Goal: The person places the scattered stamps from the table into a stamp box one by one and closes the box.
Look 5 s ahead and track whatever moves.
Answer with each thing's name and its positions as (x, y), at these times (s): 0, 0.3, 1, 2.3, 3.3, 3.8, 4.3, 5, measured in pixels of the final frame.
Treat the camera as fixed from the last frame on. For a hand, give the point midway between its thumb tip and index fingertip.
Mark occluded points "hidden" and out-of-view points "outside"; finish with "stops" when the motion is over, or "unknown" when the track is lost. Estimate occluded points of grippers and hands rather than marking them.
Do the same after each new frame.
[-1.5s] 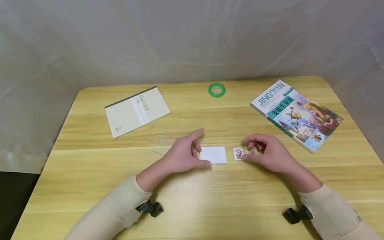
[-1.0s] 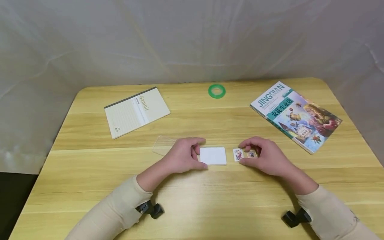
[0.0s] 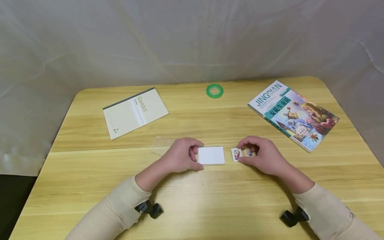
white stamp with red picture: (236, 155) (237, 155) (236, 154) (209, 155) stops
right hand: (239, 153) (239, 154) (238, 153) (211, 154) (209, 154) (208, 154) (207, 154) (209, 150)

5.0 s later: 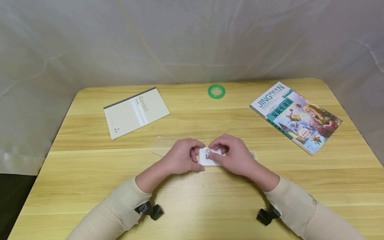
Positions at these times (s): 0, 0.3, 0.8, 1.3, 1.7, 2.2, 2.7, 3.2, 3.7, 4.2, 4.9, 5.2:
white stamp with red picture: (209, 155) (211, 144) (211, 144) (211, 144) (210, 146) (208, 156) stops
right hand: (210, 152) (218, 145) (223, 144) (213, 145) (214, 149) (211, 157) (211, 158) (221, 148) (243, 150) (253, 154) stops

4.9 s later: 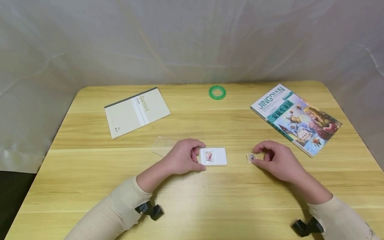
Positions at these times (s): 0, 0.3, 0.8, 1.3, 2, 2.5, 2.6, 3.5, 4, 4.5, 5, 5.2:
tan stamp with dark round picture: (251, 157) (252, 158) (248, 158) (237, 155) (223, 156) (222, 155) (222, 155) (221, 155) (222, 155) (221, 154) stops
right hand: (254, 157) (255, 157) (252, 157) (240, 156) (225, 155) (224, 154) (224, 154) (224, 153) (223, 154) (222, 154) (226, 152) (225, 153)

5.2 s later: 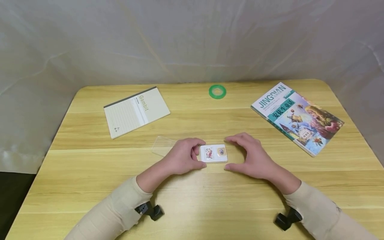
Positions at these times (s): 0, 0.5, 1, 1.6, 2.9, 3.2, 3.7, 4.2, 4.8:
clear plastic box lid: (165, 147) (165, 147) (165, 148) (165, 149) (172, 150) (184, 150) (198, 146) (208, 148) (213, 151)
left hand: (207, 155) (206, 153) (187, 144) (163, 144) (172, 150) (182, 150) (197, 147) (208, 149) (212, 152)

